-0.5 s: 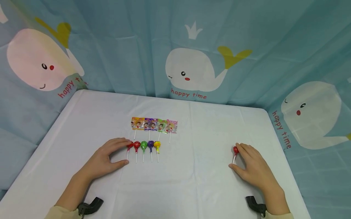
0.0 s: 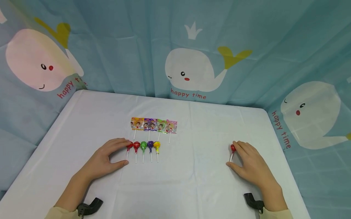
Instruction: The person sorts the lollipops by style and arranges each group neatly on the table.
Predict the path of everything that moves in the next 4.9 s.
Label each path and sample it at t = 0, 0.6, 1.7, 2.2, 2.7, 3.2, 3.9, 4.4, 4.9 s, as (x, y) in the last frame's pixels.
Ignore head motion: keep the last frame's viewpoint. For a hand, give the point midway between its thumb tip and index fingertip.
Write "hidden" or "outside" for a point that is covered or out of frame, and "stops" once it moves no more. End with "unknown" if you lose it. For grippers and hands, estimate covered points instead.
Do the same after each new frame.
red round lollipop: (233, 151) (228, 147) (220, 145) (214, 145) (209, 144) (206, 143) (197, 143) (191, 144) (185, 146)
right hand: (229, 155) (224, 152) (216, 150) (210, 150) (205, 150) (201, 149) (192, 148) (187, 149) (180, 151)

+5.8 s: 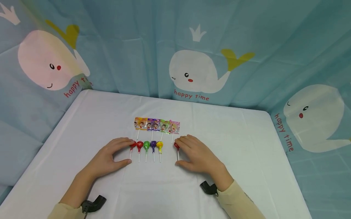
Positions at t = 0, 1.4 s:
red round lollipop: (177, 148) (167, 148)
right hand: (172, 153) (160, 154)

